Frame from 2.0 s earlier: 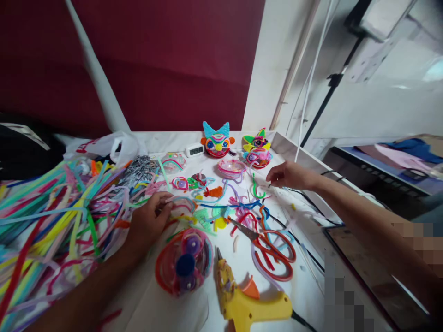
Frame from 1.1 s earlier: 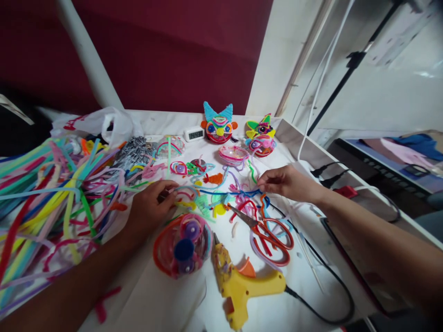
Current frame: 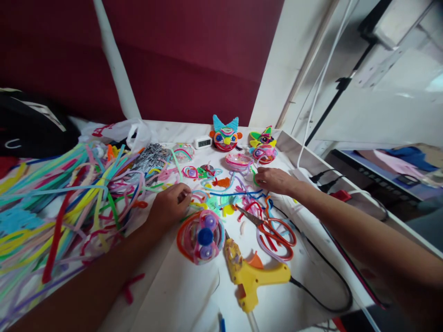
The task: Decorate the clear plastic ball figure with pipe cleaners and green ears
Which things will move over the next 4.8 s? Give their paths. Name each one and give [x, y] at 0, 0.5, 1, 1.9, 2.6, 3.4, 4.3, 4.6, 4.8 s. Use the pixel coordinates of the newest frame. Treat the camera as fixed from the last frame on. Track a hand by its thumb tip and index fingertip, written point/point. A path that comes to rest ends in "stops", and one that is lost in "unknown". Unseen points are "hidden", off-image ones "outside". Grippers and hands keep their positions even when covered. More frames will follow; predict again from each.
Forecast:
left hand: [190, 195]/[190, 196] [191, 196]/[191, 196] [191, 195]/[191, 195] [190, 195]/[190, 195] [183, 178]/[186, 183] [184, 173]/[186, 184] [181, 182]/[189, 177] [187, 181]/[184, 195] [187, 182]/[183, 193]
right hand: [255, 187]/[254, 183] [239, 195]/[236, 198] [287, 210]/[284, 216] [288, 191]/[289, 193] [249, 169]/[251, 171] [193, 169]/[189, 171] [193, 188]/[197, 187] [201, 180]/[198, 183] [195, 180]/[194, 183]

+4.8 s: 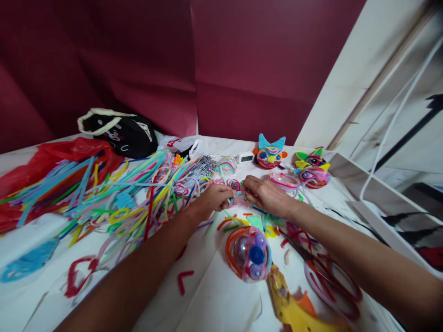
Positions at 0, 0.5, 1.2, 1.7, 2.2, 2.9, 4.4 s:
short light blue pipe cleaner: hidden [242, 186] [256, 179] [257, 185] [258, 190] [259, 197] [281, 292]
left hand: [237, 193]/[232, 202] [233, 190]/[229, 196] [239, 186]/[239, 193] [248, 189]/[244, 196] [252, 192]/[255, 195] [254, 198]/[253, 202] [255, 297]/[255, 301]
right hand: [244, 192]/[242, 194] [244, 182]/[247, 185] [256, 179]/[263, 174] [255, 199]/[258, 184] [261, 196]/[260, 196] [264, 197]/[261, 199] [312, 310]/[298, 300]

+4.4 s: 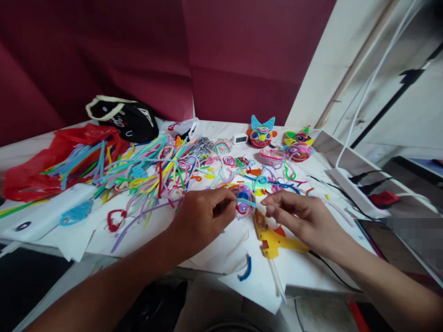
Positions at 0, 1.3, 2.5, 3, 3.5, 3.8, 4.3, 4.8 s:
orange-handled scissors: [289, 208] [289, 208] [291, 208] [315, 192] [312, 209] [298, 210] [296, 205] [316, 224]
yellow hot glue gun: [273, 239] [268, 231] [265, 222] stops
short light blue pipe cleaner: [251, 204] [252, 193] [261, 146] [260, 156] [267, 160] [274, 167] [280, 175] [296, 183]
left hand: [234, 204]/[235, 209] [243, 194]/[243, 198] [250, 147]/[249, 154] [249, 158]/[250, 163] [255, 163]/[256, 168] [261, 170]/[263, 177] [273, 181]/[274, 190] [287, 188]/[289, 196]
right hand: [268, 209]/[263, 211] [288, 240]/[277, 229] [300, 216]/[291, 209] [313, 199]/[319, 187] [294, 216]/[301, 210] [283, 216]/[290, 215] [282, 213]/[288, 215] [290, 213]/[306, 230]

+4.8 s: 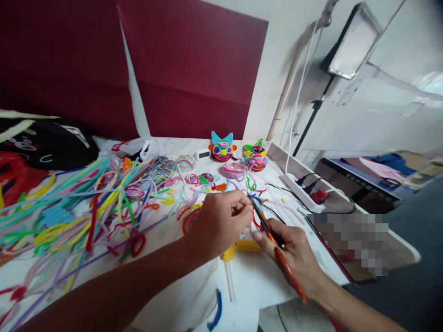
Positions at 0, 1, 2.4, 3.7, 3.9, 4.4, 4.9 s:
orange-handled scissors: [275, 244] [275, 225] [266, 232] stops
short light blue pipe cleaner: [253, 204] [233, 176] [213, 178] [199, 167] [197, 173] [205, 186] [212, 181]
left hand: [246, 211]/[249, 218] [233, 180]/[236, 182] [209, 180]/[211, 180] [202, 162]/[201, 159] [197, 165]/[198, 162] [207, 181]/[205, 179] [211, 182]/[214, 180]
right hand: [253, 235]/[270, 249] [277, 230]/[268, 227] [229, 194]/[224, 195] [212, 187]/[210, 183] [209, 184]/[210, 180] [260, 206]/[259, 212] [257, 219]/[258, 224]

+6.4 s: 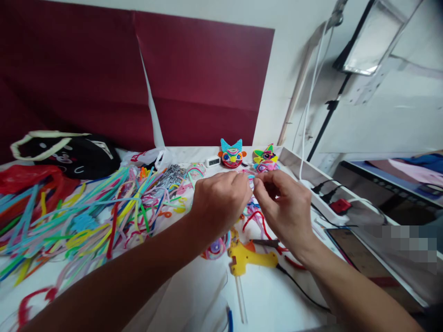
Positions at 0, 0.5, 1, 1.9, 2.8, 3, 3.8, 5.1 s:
short light blue pipe cleaner: [252, 183] [247, 173] [245, 183] [217, 188] [218, 193] [219, 189] [220, 195] [232, 227]
left hand: [244, 181]/[239, 192] [240, 175]/[234, 190] [241, 185]/[241, 202] [214, 188]/[213, 197] [216, 195]/[213, 203] [216, 190]/[212, 200] [220, 195]/[216, 204] [216, 266]/[208, 214]
right hand: [257, 183]/[254, 186] [249, 176]/[250, 182] [248, 184]/[249, 191] [216, 197]/[223, 194] [221, 197]/[223, 196] [222, 186]/[223, 194] [218, 197]/[222, 200] [231, 235]/[238, 231]

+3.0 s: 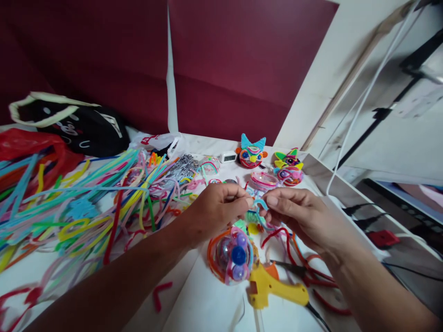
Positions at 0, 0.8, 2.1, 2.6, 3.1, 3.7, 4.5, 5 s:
clear plastic ball figure with pipe cleaner trim: [232, 255] [232, 255] [234, 255] [236, 256] [236, 256] [235, 262] [233, 267] [234, 270]
short light blue pipe cleaner: [259, 201] [259, 210] [263, 249] [264, 250] [263, 243] [255, 238] [245, 247] [243, 250]
left hand: [254, 203]/[247, 214] [259, 211]/[253, 221] [240, 298]/[228, 223] [242, 294]/[231, 227] [235, 269]/[236, 233] [230, 269]/[236, 240] [230, 281]/[237, 242] [229, 283]/[242, 251]
right hand: [267, 200]/[264, 209] [261, 214]/[260, 216] [265, 263]/[269, 255] [266, 259]/[270, 255] [266, 250]/[270, 247] [256, 241]/[261, 245] [244, 253]/[251, 258] [245, 255]/[246, 261]

